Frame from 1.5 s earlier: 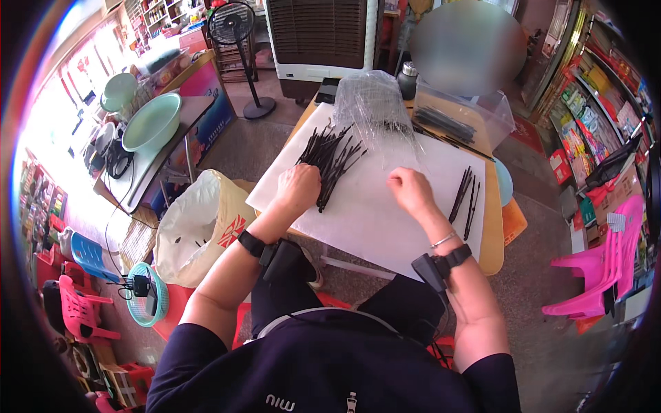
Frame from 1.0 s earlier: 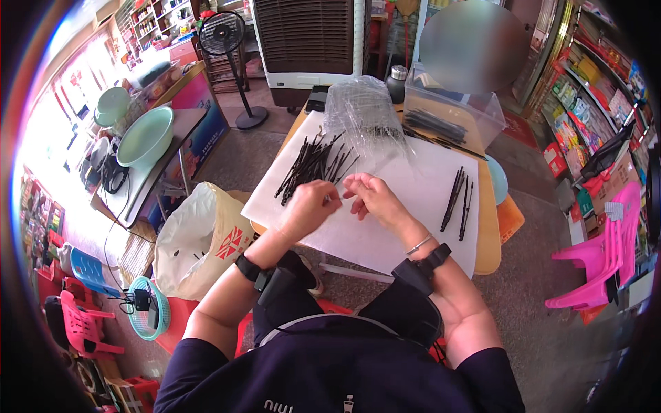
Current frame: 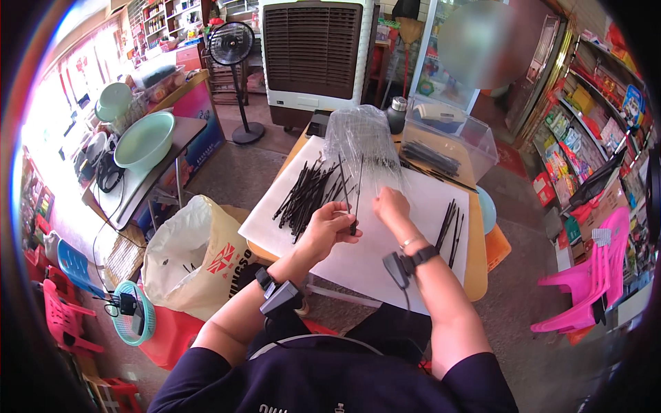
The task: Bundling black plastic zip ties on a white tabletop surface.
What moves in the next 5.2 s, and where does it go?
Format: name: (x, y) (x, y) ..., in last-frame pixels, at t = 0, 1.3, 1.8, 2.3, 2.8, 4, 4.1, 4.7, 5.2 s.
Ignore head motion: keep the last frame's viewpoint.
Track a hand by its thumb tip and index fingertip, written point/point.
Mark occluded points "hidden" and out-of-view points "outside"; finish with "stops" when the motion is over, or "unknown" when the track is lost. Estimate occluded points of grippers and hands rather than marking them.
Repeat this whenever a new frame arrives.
black hinged rod pair: (352, 196) (369, 181) (366, 178) (367, 178) (377, 188) (379, 198) (379, 198) (379, 197) (388, 201)
thin metal wire: hidden hidden (405, 203) (396, 185) (392, 198) (390, 209) stops
left hand: (351, 214)/(350, 209) (366, 218)/(365, 212) (367, 215)/(366, 208) (367, 215)/(367, 208) (366, 222)/(368, 208) (367, 224)/(374, 215) (367, 225)/(374, 216) (367, 225)/(374, 216) (368, 229)/(376, 222)
right hand: (376, 197)/(384, 197) (413, 185)/(410, 186) (399, 183)/(400, 186) (393, 203)/(391, 206) (394, 195)/(390, 194) (387, 200)/(382, 201) (387, 201)/(382, 201) stops

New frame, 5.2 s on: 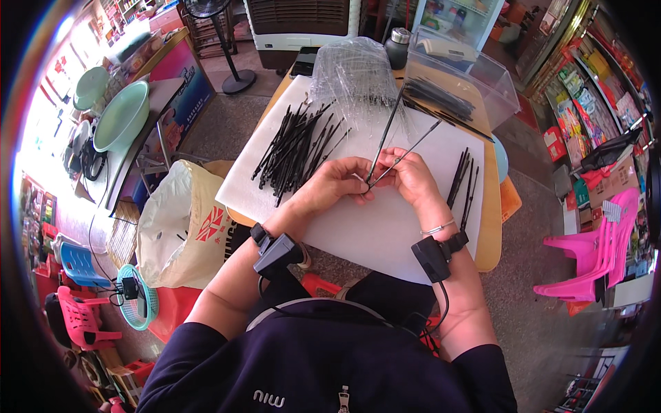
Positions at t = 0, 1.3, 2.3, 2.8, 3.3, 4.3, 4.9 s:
black hinged rod pair: (389, 151) (389, 152) (368, 161) (369, 159) (367, 159) (453, 181) hidden
thin metal wire: (393, 165) (394, 167) (385, 163) (382, 161) (385, 153) hidden hidden
left hand: (366, 186)/(376, 176) (367, 186)/(377, 171) (364, 174)/(366, 160) (368, 177)/(368, 175) (368, 176)/(370, 170) (348, 188)/(342, 179) (310, 177)/(305, 172)
right hand: (384, 153)/(380, 154) (386, 153)/(381, 154) (391, 150)/(383, 142) (387, 153)/(382, 153) (383, 155)/(379, 158) (428, 163)/(430, 153) (407, 162)/(407, 160)

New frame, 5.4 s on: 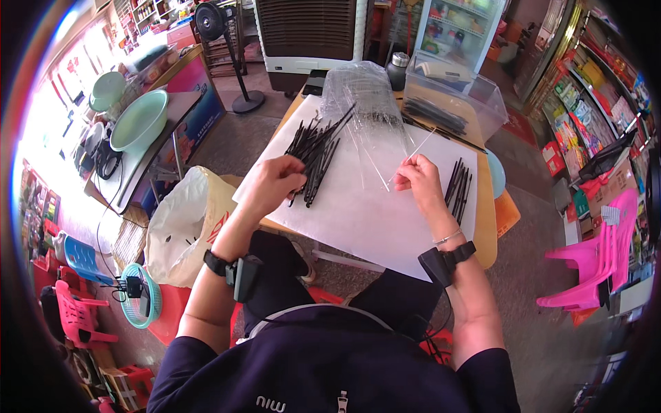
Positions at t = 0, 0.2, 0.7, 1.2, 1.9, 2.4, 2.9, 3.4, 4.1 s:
black hinged rod pair: (326, 139) (382, 139) (378, 144) (382, 149) (389, 155) (394, 158) (392, 159) (366, 166) (362, 166)
thin metal wire: (412, 155) (412, 152) (410, 151) (398, 164) (398, 169) (396, 177) (396, 176) (384, 170) (382, 166)
left hand: (302, 178)/(302, 173) (361, 179)/(361, 176) (369, 184)/(370, 175) (370, 184)/(372, 174) (372, 192)/(376, 181) (373, 196)/(379, 188) (373, 196)/(376, 186) (371, 182)/(368, 178) (369, 178)/(373, 170)
right hand: (401, 167)/(401, 166) (398, 154)/(398, 153) (403, 153)/(403, 154) (395, 159)/(394, 159) (394, 164)/(392, 163) (389, 170)/(388, 172) (392, 165)/(392, 165) (386, 168)/(379, 162) (386, 165)/(379, 164)

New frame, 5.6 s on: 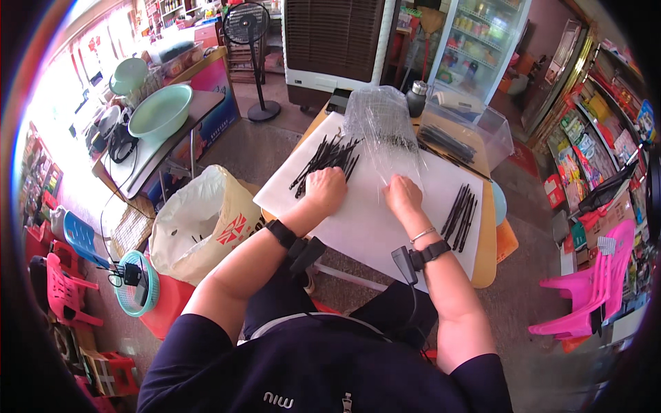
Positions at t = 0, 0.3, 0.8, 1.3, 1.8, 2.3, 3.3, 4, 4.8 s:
black hinged rod pair: hidden hidden (360, 182) (367, 173) (392, 163) (394, 169) (404, 180) (379, 181) (381, 183)
thin metal wire: hidden hidden (408, 185) (421, 166) (428, 171) (413, 175) (405, 192) (396, 188) (402, 179)
left hand: (339, 183)/(334, 184) (336, 182)/(334, 184) (346, 202)/(346, 199) (343, 198)/(340, 197) (377, 189)/(381, 185) (379, 196)/(386, 185) (384, 199)/(393, 189) (380, 190)/(380, 192) (383, 198)/(388, 191)
right hand: (389, 189)/(393, 188) (395, 197)/(397, 196) (410, 199)/(403, 199) (418, 180)/(415, 182) (411, 172)/(410, 171) (402, 181)/(400, 181) (403, 182)/(401, 182) (395, 185)/(393, 181) (396, 180)/(394, 184)

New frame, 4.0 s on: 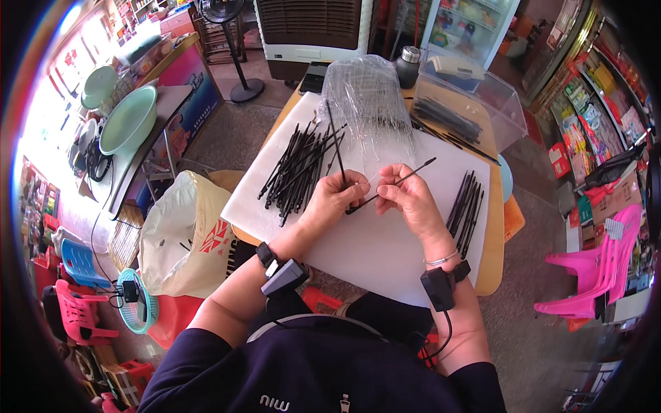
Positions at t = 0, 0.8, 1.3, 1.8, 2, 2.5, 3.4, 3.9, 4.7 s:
black hinged rod pair: (366, 180) (369, 180) (429, 177) hidden hidden hidden hidden hidden hidden
black hinged rod pair: hidden hidden hidden hidden (286, 170) (252, 170) (339, 159) (342, 164) (380, 157)
thin metal wire: (386, 187) (394, 174) hidden hidden hidden hidden hidden hidden hidden
left hand: (368, 190)/(367, 192) (372, 198)/(378, 187) (392, 218)/(397, 201) (290, 174)/(284, 168) (293, 187)/(288, 179) (248, 179)/(243, 175) (327, 202)/(332, 198) (328, 207)/(334, 196) (367, 197)/(375, 179)
right hand: (384, 185)/(383, 179) (386, 177)/(384, 181) (411, 180)/(420, 169) (432, 189)/(444, 173) (375, 187)/(379, 179) (311, 200)/(311, 204) (378, 167)/(391, 168) (387, 230)/(382, 228) (406, 161)/(404, 161)

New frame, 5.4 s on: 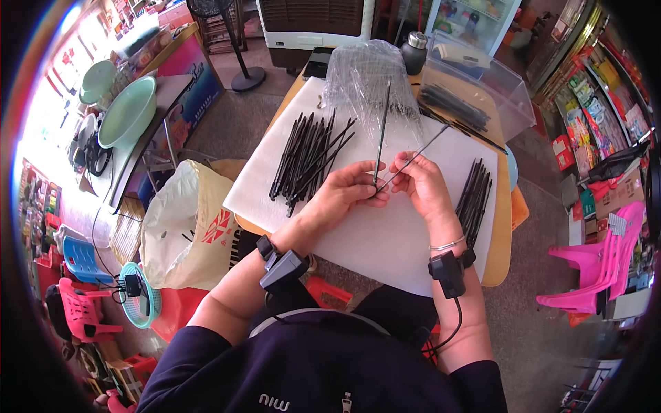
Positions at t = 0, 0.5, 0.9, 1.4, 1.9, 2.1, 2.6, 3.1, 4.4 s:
black hinged rod pair: (393, 152) (393, 155) (397, 158) (403, 161) (375, 160) (376, 180) (368, 175) (368, 174) hidden
thin metal wire: (408, 167) (406, 171) (405, 173) (403, 176) (390, 172) (394, 178) (394, 171) (395, 165) hidden
left hand: (371, 187)/(381, 166) (374, 189)/(383, 168) (376, 191)/(387, 169) (378, 191)/(389, 172) (364, 168)/(362, 169) (379, 181)/(378, 181) (381, 188)/(383, 180) (380, 186)/(383, 177) (315, 174)/(308, 163)
right hand: (402, 161)/(399, 159) (404, 159)/(401, 158) (403, 160)/(399, 159) (401, 162)/(399, 161) (392, 189)/(384, 164) (394, 176)/(389, 166) (398, 170)/(393, 167) (398, 168)/(390, 164) (417, 169)/(418, 166)

